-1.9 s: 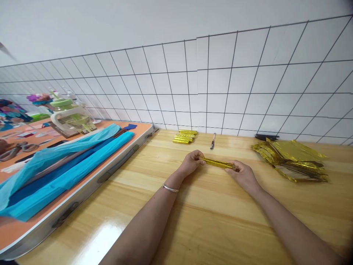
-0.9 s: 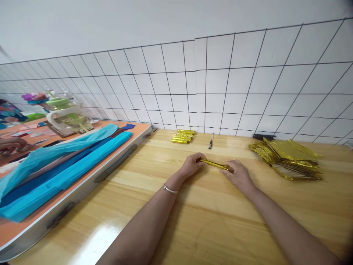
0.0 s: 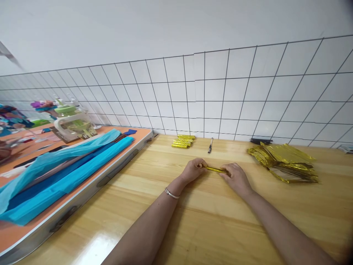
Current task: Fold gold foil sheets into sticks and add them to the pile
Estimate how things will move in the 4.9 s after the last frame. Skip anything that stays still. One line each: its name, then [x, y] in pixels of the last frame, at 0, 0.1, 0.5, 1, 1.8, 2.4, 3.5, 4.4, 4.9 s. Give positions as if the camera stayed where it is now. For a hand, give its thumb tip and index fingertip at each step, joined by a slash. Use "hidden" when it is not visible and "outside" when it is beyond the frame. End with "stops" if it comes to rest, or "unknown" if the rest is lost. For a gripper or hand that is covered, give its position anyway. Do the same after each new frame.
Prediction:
folded gold foil sheet: [215, 170] [215, 170] [214, 172] [215, 172] [213, 176] [212, 171] [210, 176] [219, 176] [218, 176]
left hand: [206, 170]/[206, 168] [207, 171]/[207, 169] [208, 172]/[206, 172] [206, 172]/[207, 169] [208, 171]/[206, 174] [211, 172]/[210, 172] [208, 188]/[210, 175] [220, 169]/[220, 160] [213, 188]/[219, 174]
right hand: [222, 173]/[221, 170] [223, 173]/[222, 170] [222, 173]/[222, 174] [223, 173]/[222, 177] [222, 176]/[224, 179] [214, 167]/[212, 166] [214, 186]/[213, 171] [225, 190]/[222, 174] [225, 189]/[222, 174]

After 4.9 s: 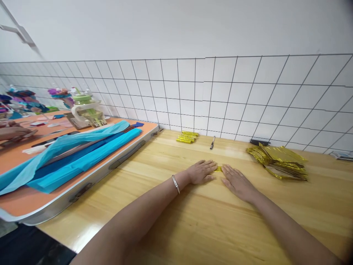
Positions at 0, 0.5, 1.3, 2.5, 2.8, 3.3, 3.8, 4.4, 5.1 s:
folded gold foil sheet: [219, 169] [217, 167] [210, 168] [216, 172] [215, 172] [216, 167] [215, 172] stops
left hand: [214, 178]/[219, 168] [212, 179]/[219, 170] [199, 181]/[205, 170] [208, 171]/[206, 169] [207, 171]/[208, 169] [208, 165]/[205, 167] [206, 175]/[207, 175] [210, 183]/[212, 171] [202, 173]/[205, 172]
right hand: [224, 181]/[222, 168] [201, 167]/[202, 157] [220, 183]/[217, 167] [225, 174]/[224, 174] [223, 173]/[221, 169] [228, 168]/[223, 166] [228, 176]/[223, 177] [219, 178]/[217, 171] [232, 177]/[225, 172]

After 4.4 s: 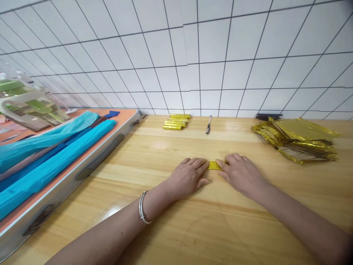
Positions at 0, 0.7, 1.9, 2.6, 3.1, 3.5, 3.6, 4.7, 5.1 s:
folded gold foil sheet: [213, 166] [215, 165] [208, 165] [212, 165] [222, 167] [221, 161] [222, 162] [219, 164] [218, 164]
left hand: [210, 182]/[212, 165] [198, 169]/[203, 167] [209, 190]/[209, 166] [208, 164]/[207, 160] [213, 166]/[212, 167] [210, 160]/[211, 161] [211, 162]/[211, 163] [209, 179]/[216, 168] [207, 178]/[216, 169]
right hand: [222, 172]/[218, 163] [238, 170]/[229, 162] [215, 190]/[211, 166] [224, 180]/[218, 166] [235, 169]/[229, 164] [237, 164]/[229, 162] [236, 164]/[228, 161] [226, 182]/[223, 164] [230, 182]/[223, 165]

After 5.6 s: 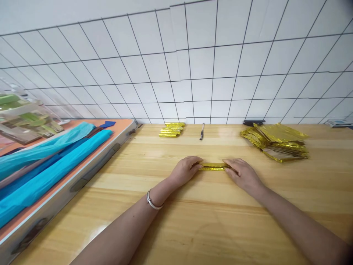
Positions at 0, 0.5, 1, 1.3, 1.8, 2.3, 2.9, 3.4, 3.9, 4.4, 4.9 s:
folded gold foil sheet: [213, 167] [214, 171] [214, 171] [213, 171] [215, 172] [213, 168] [212, 169] [213, 168] [213, 169] [213, 180] [212, 179]
left hand: [201, 166]/[204, 162] [201, 164]/[204, 161] [204, 171]/[205, 168] [203, 168]/[204, 167] [201, 165]/[203, 167] [201, 165]/[203, 164] [197, 177]/[199, 176] [200, 175]/[203, 173] [200, 177]/[200, 176] [195, 187]/[195, 186] [197, 182]/[200, 179]
right hand: [228, 169]/[222, 161] [229, 168]/[223, 164] [230, 169]/[227, 167] [229, 170]/[225, 170] [230, 167]/[227, 168] [232, 164]/[229, 163] [232, 174]/[226, 173] [229, 174]/[224, 168] [229, 175]/[224, 169] [230, 182]/[232, 182] [231, 179]/[226, 178]

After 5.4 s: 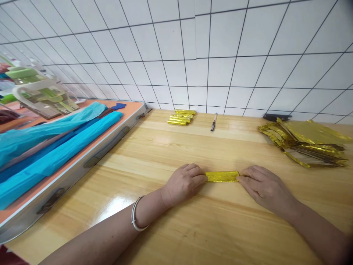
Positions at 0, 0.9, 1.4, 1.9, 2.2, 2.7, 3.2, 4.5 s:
left hand: [203, 181]/[209, 180] [214, 206]/[216, 183] [223, 217]/[219, 184] [228, 220]/[223, 180] [227, 220]/[223, 181] [223, 220]/[222, 181] [221, 210]/[221, 178] [226, 212]/[226, 176]
right hand: [245, 182]/[239, 183] [239, 188]/[231, 176] [228, 198]/[222, 175] [228, 196]/[221, 174] [225, 195]/[220, 173] [227, 196]/[221, 174] [227, 191]/[223, 170] [226, 197]/[220, 173]

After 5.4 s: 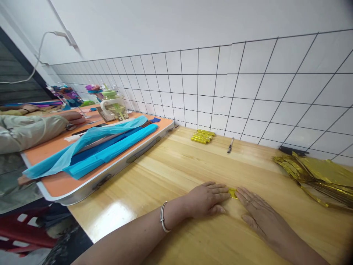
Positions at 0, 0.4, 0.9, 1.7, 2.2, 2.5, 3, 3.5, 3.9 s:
folded gold foil sheet: [233, 193] [232, 193] [233, 193] [234, 194] [236, 195] [236, 194] [240, 194] [238, 196] [236, 196]
left hand: [226, 214]/[233, 196] [225, 211]/[231, 196] [226, 215]/[231, 194] [218, 199]/[227, 196] [216, 192]/[211, 193] [217, 198]/[223, 194] [221, 197]/[226, 192] [221, 191]/[222, 192] [219, 191]/[224, 182]
right hand: [244, 216]/[237, 195] [246, 216]/[239, 195] [246, 216]/[239, 196] [257, 213]/[246, 196] [263, 205]/[260, 193] [258, 204]/[253, 190] [256, 195]/[251, 187] [256, 200]/[250, 195] [257, 208]/[249, 202]

